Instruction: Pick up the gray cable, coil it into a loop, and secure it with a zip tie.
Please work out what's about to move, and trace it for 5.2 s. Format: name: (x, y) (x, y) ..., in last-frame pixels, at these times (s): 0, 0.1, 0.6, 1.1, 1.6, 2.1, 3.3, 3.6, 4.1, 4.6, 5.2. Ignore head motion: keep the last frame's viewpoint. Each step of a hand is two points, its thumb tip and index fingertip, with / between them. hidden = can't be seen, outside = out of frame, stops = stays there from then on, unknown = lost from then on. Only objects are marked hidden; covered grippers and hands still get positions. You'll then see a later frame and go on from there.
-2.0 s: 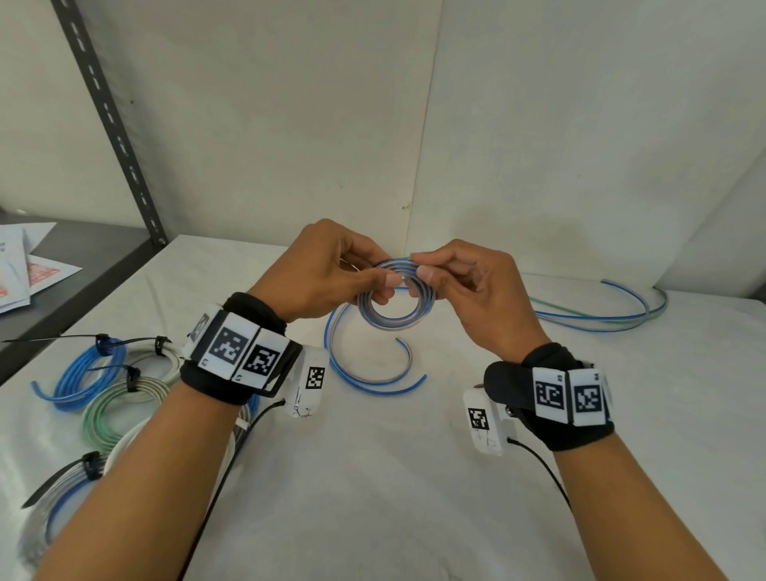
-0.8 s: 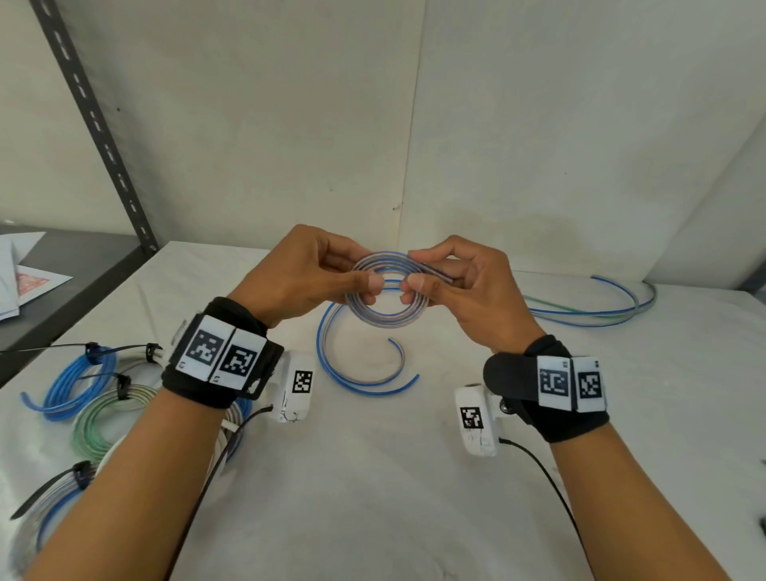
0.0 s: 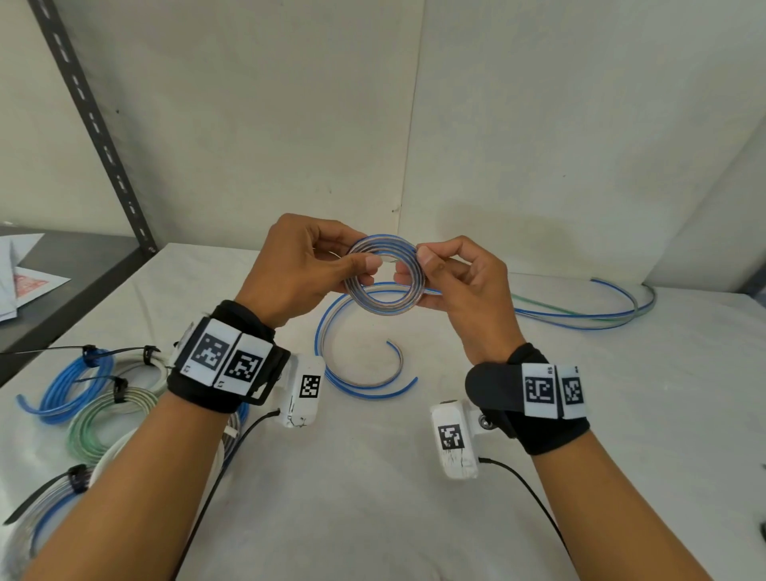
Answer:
gray cable with blue stripe: (385, 307) (383, 305) (388, 319) (375, 312) (372, 337) (370, 334) (534, 458) (531, 466) (446, 391) (427, 362) (394, 333)
white zip tie: hidden hidden hidden hidden hidden hidden (578, 551) (578, 551) (464, 369) (439, 314) (399, 286)
left hand: (376, 260)/(373, 250) (372, 257)/(370, 246) (384, 288)/(386, 277) (366, 268)/(369, 260) (371, 230)/(384, 284) (376, 246)/(361, 285) (543, 367)/(525, 395) (538, 376)/(522, 405) (437, 311)/(447, 342) (428, 289)/(432, 288) (389, 257)/(398, 290)
right hand: (426, 253)/(421, 257) (412, 259)/(418, 253) (411, 278)/(415, 263) (400, 275)/(413, 263) (394, 295)/(399, 278) (384, 297)/(394, 274) (595, 481)/(594, 463) (606, 504)/(600, 486) (472, 382)/(470, 384) (450, 320)/(451, 325) (414, 292)/(418, 300)

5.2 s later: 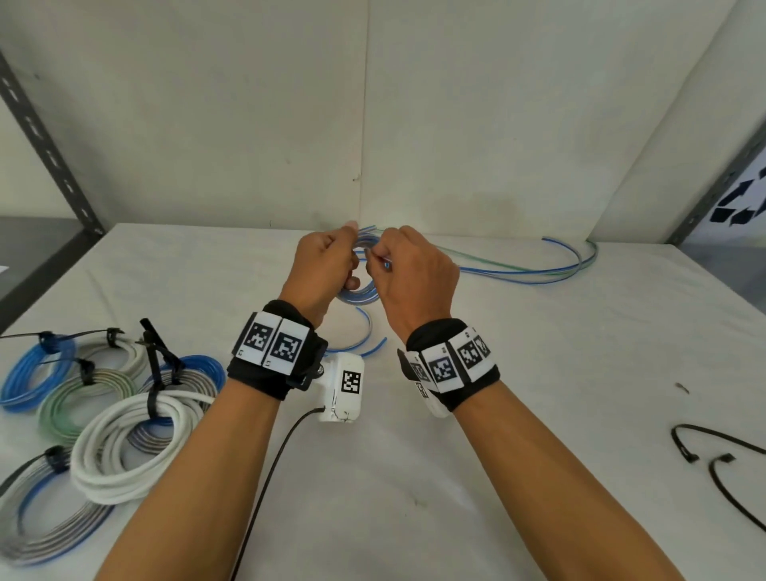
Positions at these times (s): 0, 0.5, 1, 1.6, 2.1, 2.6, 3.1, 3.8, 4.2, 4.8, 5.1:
gray cable with blue stripe: (361, 296) (333, 272) (343, 275) (349, 267) (359, 289) (371, 306) (373, 314) (342, 311) (332, 307) (324, 292) (339, 293)
white zip tie: (363, 250) (343, 237) (347, 222) (359, 226) (370, 241) (381, 244) (386, 248) (335, 239) (315, 228) (327, 216) (338, 216)
left hand: (351, 224)/(363, 255) (316, 199)/(341, 211) (338, 204)/(357, 219) (346, 210)/(353, 234) (364, 224)/(377, 244) (364, 239)/(350, 268) (378, 250)/(363, 281) (339, 220)/(320, 243) (330, 205)/(304, 231) (324, 182)/(340, 239) (324, 188)/(331, 247)
right hand: (377, 256)/(382, 263) (352, 225)/(348, 250) (355, 214)/(351, 250) (365, 212)/(364, 244) (378, 209)/(371, 223) (407, 211)/(402, 219) (402, 211)/(396, 220) (355, 231)/(351, 233) (337, 231)/(332, 235) (356, 218)/(350, 224) (354, 207)/(348, 215)

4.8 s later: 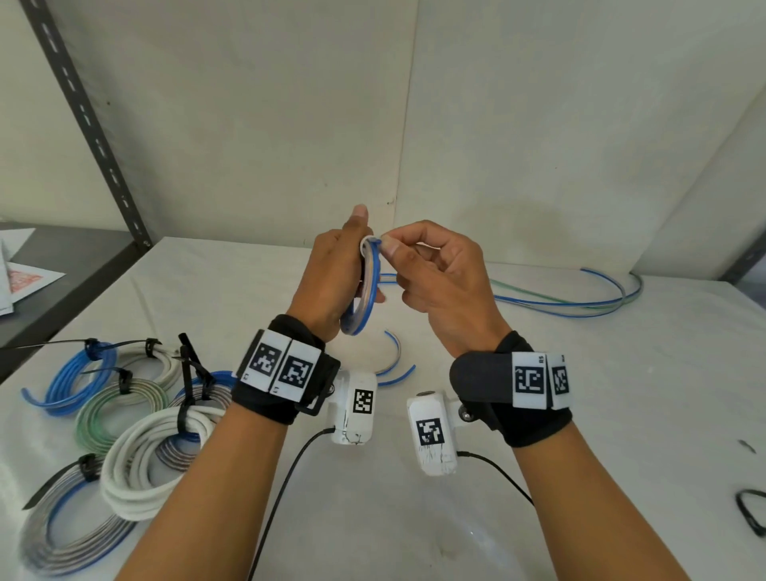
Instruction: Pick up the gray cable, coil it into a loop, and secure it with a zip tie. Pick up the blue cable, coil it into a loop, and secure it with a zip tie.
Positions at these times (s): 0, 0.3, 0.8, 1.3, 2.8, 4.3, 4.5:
gray cable with blue stripe: (359, 319) (375, 321) (369, 308) (344, 275) (202, 351) stops
white zip tie: (366, 242) (377, 242) (353, 240) (333, 232) (222, 326) stops
blue cable: (539, 302) (539, 302) (539, 302) (539, 302) (539, 302) (473, 253) (532, 212)
left hand: (364, 207)/(377, 265) (364, 214)/(368, 272) (330, 223)/(338, 262) (318, 201)/(324, 228) (190, 289)/(206, 283) (400, 220)/(379, 256) (351, 194)/(350, 232)
right hand: (394, 245)/(388, 251) (395, 235)/(387, 241) (411, 225)/(403, 229) (345, 258)/(350, 260) (273, 319)/(298, 312) (475, 281)/(476, 288) (492, 260)/(485, 277)

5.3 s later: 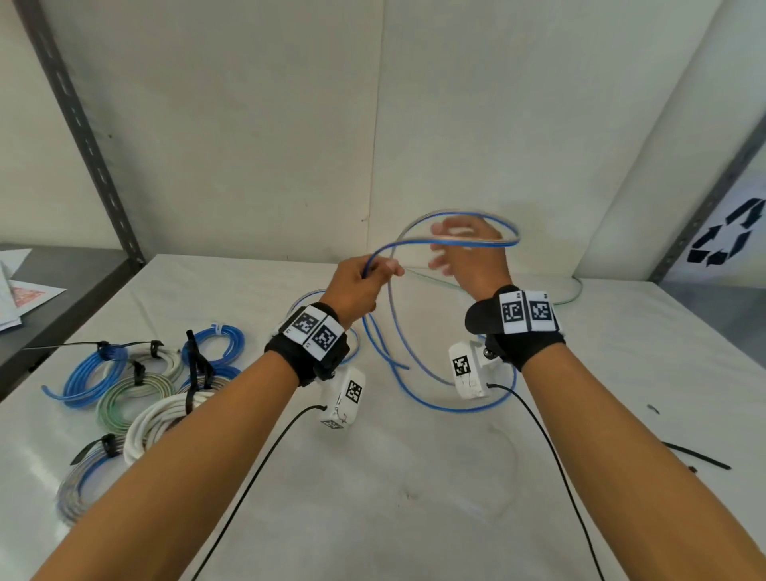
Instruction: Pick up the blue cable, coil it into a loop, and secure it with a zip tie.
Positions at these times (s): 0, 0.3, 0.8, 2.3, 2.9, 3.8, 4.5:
blue cable: (461, 242) (400, 226) (390, 253) (378, 237) (386, 252) (359, 297) (358, 308)
blue and gray cable: (397, 317) hidden hidden (377, 305) stops
left hand: (388, 261)/(398, 273) (361, 234)/(374, 244) (370, 233)/(379, 245) (320, 229)/(339, 243) (364, 281)/(366, 286) (358, 267)/(357, 252) (354, 276)/(354, 271)
right hand: (438, 231)/(441, 238) (412, 363)/(423, 361) (429, 375)/(427, 365) (371, 259)/(376, 257) (377, 283)/(377, 279) (373, 265)/(372, 268) (365, 261)/(365, 264)

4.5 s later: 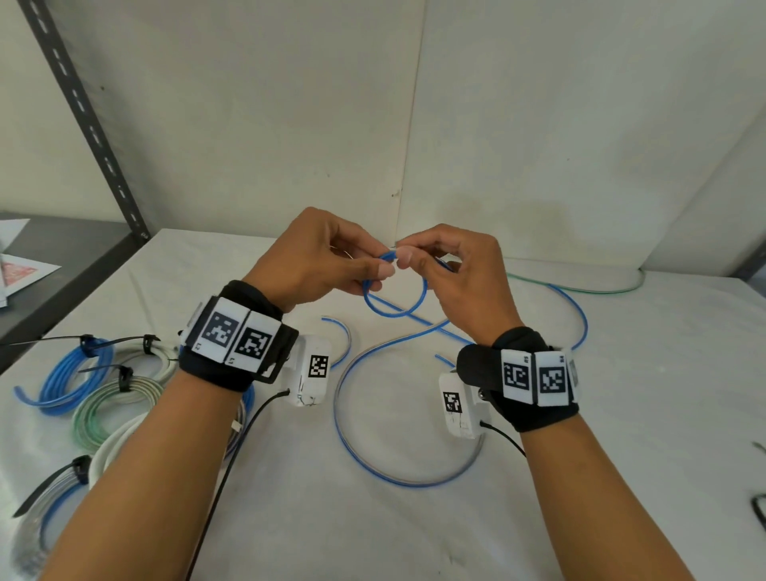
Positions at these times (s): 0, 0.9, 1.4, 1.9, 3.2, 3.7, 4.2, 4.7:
blue cable: (395, 314) (399, 301) (400, 304) (369, 231) (365, 220) (387, 272) (390, 242) (392, 207)
left hand: (388, 268)/(388, 261) (385, 220)/(391, 255) (390, 220)/(392, 259) (319, 198)/(332, 224) (321, 175)/(321, 210) (383, 253)/(387, 247) (373, 218)/(374, 212) (359, 186)/(369, 186)
right hand: (404, 248)/(402, 252) (413, 244)/(413, 244) (408, 244)/(401, 239) (399, 234)/(401, 219) (401, 225)/(399, 208) (412, 252)/(404, 243) (427, 220)/(425, 211) (436, 205)/(436, 183)

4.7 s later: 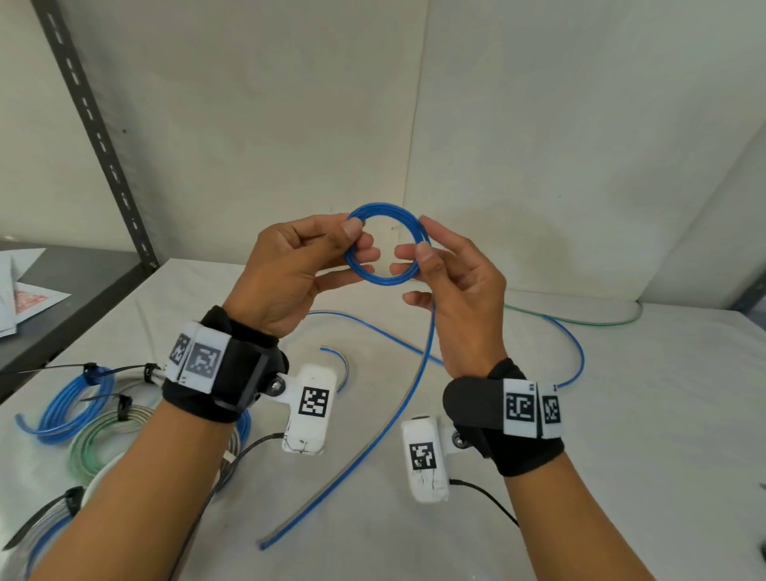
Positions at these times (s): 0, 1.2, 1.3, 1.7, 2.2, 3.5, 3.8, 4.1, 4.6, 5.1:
blue cable: (385, 244) (383, 301) (374, 277) (355, 241) (380, 309) (382, 321) (384, 272) (389, 252) (378, 312) (360, 266)
left hand: (355, 225)/(365, 225) (376, 227)/(362, 273) (358, 215)/(351, 258) (306, 200)/(318, 238) (381, 248)/(372, 296) (380, 310)/(379, 305) (366, 254)/(368, 256) (363, 234)/(370, 241) (377, 237)/(387, 293) (335, 208)/(335, 254)
right hand: (428, 243)/(427, 223) (403, 260)/(409, 262) (409, 254)/(411, 254) (379, 267)/(391, 247) (403, 282)/(389, 263) (401, 298)/(384, 284) (429, 249)/(422, 242) (435, 240)/(433, 236) (401, 283)/(386, 271) (423, 253)/(415, 249)

